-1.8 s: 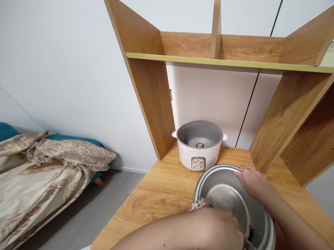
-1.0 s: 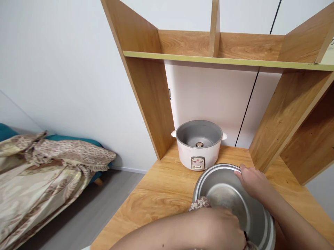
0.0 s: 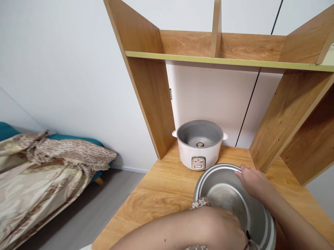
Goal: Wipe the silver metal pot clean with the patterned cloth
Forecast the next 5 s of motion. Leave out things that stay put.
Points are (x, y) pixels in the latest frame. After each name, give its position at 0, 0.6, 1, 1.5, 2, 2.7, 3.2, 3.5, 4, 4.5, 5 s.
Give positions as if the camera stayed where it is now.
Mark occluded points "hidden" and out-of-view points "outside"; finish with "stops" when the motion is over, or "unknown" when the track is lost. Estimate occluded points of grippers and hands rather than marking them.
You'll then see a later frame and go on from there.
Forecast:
patterned cloth: (201, 203) (201, 203) (197, 200) (195, 202) (199, 212) (197, 205) (199, 211) (198, 207) (201, 205) (199, 206) (197, 206)

